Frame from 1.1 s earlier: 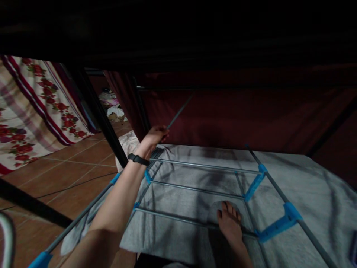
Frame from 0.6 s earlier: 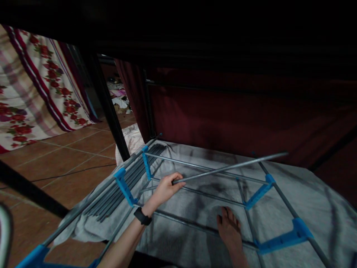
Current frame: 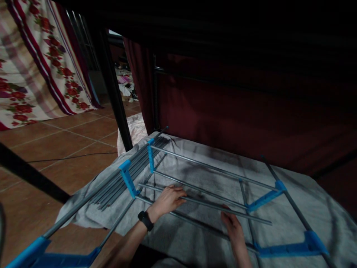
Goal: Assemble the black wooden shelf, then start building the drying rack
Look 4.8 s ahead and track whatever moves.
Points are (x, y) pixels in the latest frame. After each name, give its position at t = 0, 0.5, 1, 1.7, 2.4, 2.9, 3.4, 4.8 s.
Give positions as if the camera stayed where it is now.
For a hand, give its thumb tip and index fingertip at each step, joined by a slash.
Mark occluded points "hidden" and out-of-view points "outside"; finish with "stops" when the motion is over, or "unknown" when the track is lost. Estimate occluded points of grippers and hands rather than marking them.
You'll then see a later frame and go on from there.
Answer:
grey metal rod: (202, 203) (196, 203) (188, 196) (195, 203) (199, 205) (199, 205) (199, 204) (195, 199)
left hand: (186, 201)/(187, 199) (183, 201)/(184, 200) (174, 194)/(176, 193) (169, 195)/(169, 194) (174, 198)/(171, 196) (172, 198)/(170, 195) (173, 195)/(172, 195) (163, 190)/(165, 189)
right hand: (223, 215)/(223, 211) (240, 218)/(238, 217) (244, 218)/(247, 217) (246, 221)/(251, 224) (243, 220)/(247, 218) (242, 219)/(245, 217) (240, 219)/(243, 215) unknown

